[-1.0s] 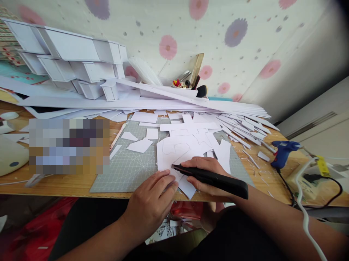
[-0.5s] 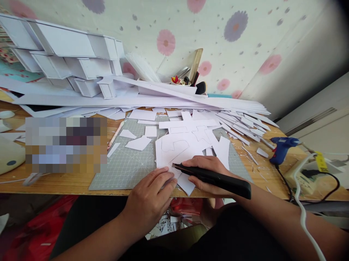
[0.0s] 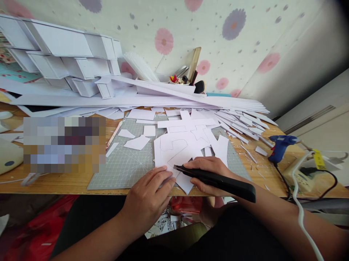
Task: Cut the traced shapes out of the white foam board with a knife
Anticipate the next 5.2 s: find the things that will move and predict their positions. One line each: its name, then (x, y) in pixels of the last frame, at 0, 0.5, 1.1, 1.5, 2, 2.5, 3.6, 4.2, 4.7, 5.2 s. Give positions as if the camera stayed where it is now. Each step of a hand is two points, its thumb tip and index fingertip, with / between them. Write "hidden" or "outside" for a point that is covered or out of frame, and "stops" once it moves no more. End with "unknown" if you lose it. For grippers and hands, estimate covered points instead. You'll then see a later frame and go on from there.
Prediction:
black utility knife: (217, 181) (220, 181) (222, 188) (225, 182) (210, 173) (208, 173) (209, 173) (208, 177) (219, 185) (215, 183)
right hand: (193, 180)/(184, 168) (197, 182)/(186, 170) (199, 184)/(189, 172) (202, 182)/(194, 171) (186, 172)/(179, 161) (185, 173)/(177, 162) (185, 173)/(178, 161) (184, 174)/(175, 163) (194, 182)/(183, 171) (204, 166)/(195, 158)

